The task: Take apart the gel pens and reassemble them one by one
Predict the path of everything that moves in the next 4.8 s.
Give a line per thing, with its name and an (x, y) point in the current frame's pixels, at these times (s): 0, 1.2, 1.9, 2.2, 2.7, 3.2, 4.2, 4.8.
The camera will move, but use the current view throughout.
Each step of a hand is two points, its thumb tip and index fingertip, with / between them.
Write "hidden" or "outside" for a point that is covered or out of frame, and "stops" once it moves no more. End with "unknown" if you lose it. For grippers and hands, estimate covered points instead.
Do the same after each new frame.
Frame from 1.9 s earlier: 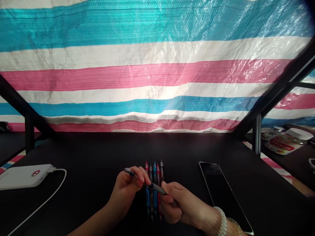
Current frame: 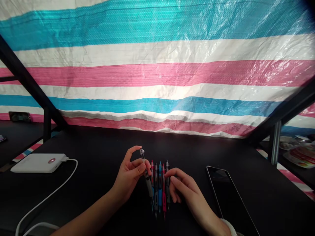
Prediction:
clear gel pen with gray grip: (147, 178) (144, 183) (131, 169) (125, 173) (124, 176) (124, 178) (127, 174) (127, 174)
pink gel pen with blue grip: (153, 187) (153, 187) (153, 187) (153, 187) (153, 187) (153, 187) (147, 188) (152, 171)
left hand: (147, 163)/(141, 148) (148, 166)/(146, 151) (139, 157)/(138, 143) (130, 163)/(134, 150) (130, 160)/(130, 155) (130, 164)/(130, 160) (148, 179)/(150, 167) (147, 162)/(147, 161)
right hand: (169, 175)/(165, 178) (166, 179)/(164, 181) (166, 180)/(164, 181) (166, 179)/(164, 181) (166, 179)/(165, 180) (167, 179)/(165, 180) (168, 179)/(167, 180) (166, 181)/(159, 189)

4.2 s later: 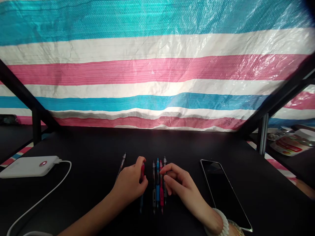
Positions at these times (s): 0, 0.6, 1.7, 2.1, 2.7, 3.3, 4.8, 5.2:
pink gel pen with blue grip: (143, 185) (147, 167) (151, 169) (149, 176) (148, 178) (152, 177) (154, 180) (154, 182)
left hand: (144, 176)/(146, 164) (142, 159)/(142, 158) (148, 169)/(155, 164) (148, 173)/(149, 177) (145, 176)/(146, 186) (151, 175)/(153, 178) (151, 176)/(157, 176) (148, 179)/(153, 185)
right hand: (162, 174)/(162, 175) (160, 176)/(155, 185) (162, 178)/(173, 195) (162, 176)/(168, 189) (167, 177)/(168, 189) (164, 180)/(160, 183) (164, 180)/(167, 195) (163, 185)/(168, 197)

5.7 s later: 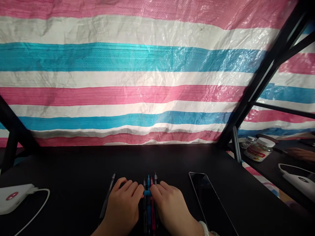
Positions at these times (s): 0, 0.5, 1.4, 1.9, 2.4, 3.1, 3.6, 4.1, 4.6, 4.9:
pink gel pen with blue grip: (142, 192) (141, 190) (140, 188) stops
left hand: (135, 191)/(142, 197) (140, 189)/(145, 188) (140, 188)/(143, 187) (137, 186)/(142, 181) (139, 186)/(144, 181) (137, 184)/(142, 183) stops
right hand: (156, 195)/(154, 201) (152, 186)/(152, 201) (150, 193)/(150, 185) (157, 179)/(152, 184) (156, 179)/(159, 193) (156, 180)/(156, 189) (155, 180)/(158, 194) (155, 180)/(158, 194) (155, 182)/(158, 195) (156, 180)/(158, 192)

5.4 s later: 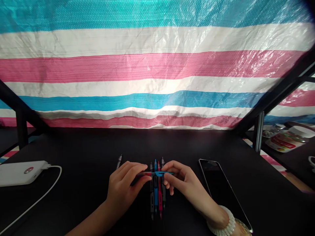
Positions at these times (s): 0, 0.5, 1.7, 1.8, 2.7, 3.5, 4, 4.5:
pink gel pen with blue grip: (150, 174) (152, 170) (158, 161) (157, 162) (150, 162) (149, 167) stops
left hand: (148, 174)/(147, 168) (142, 169)/(140, 159) (135, 158)/(131, 159) (135, 158)/(131, 159) (136, 160)/(131, 158) (142, 165)/(134, 164) stops
right hand: (162, 173)/(162, 172) (166, 171)/(167, 171) (174, 169)/(174, 168) (174, 169)/(174, 168) (175, 165)/(175, 166) (165, 173)/(168, 171) (171, 167)/(166, 163) (169, 166)/(169, 170)

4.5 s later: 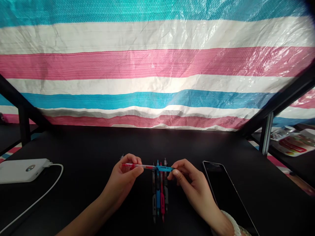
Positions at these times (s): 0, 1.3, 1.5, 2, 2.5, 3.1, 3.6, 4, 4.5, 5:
pink gel pen with blue grip: (150, 167) (150, 167) (150, 168) (149, 168) (151, 169) (149, 168) (147, 174) (147, 178) (145, 180) (147, 178)
left hand: (144, 167)/(136, 166) (143, 166)/(137, 165) (144, 166)/(137, 165) (143, 165)/(137, 165) (145, 168)/(140, 167) (146, 167)/(140, 164) (149, 177)/(143, 172) (148, 178)/(143, 175) (148, 177)/(141, 177) (148, 174)/(142, 161)
right hand: (173, 168)/(172, 173) (169, 171)/(168, 166) (170, 171)/(169, 178) (169, 172)/(169, 179) (173, 170)/(178, 188) (166, 177)/(167, 180) (164, 182)/(165, 188) (162, 186)/(171, 201) (158, 189)/(170, 210) (158, 189)/(162, 213)

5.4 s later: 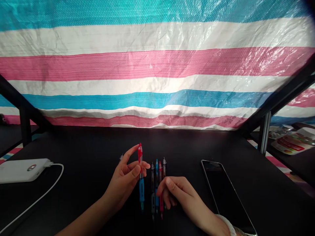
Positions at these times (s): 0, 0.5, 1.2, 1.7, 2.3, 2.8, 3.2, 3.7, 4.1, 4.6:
pink gel pen with blue grip: (141, 177) (140, 183) (141, 182) (140, 184) (139, 185) (139, 190) (124, 164) (121, 174) (124, 154) (124, 154)
left hand: (142, 164)/(137, 145) (142, 168)/(140, 148) (142, 166)/(138, 149) (142, 168)/(139, 151) (143, 170)/(139, 152) (144, 176)/(142, 155) (126, 154)/(122, 135) (127, 161)/(132, 153) (133, 168)/(140, 163) (145, 189)/(157, 193)
right hand: (164, 175)/(156, 197) (164, 175)/(158, 196) (163, 175)/(158, 196) (163, 176)/(158, 195) (162, 176)/(158, 196) (162, 176)/(157, 196) (162, 176)/(158, 196) (162, 176)/(158, 195) (163, 175)/(159, 193) (166, 170)/(162, 187)

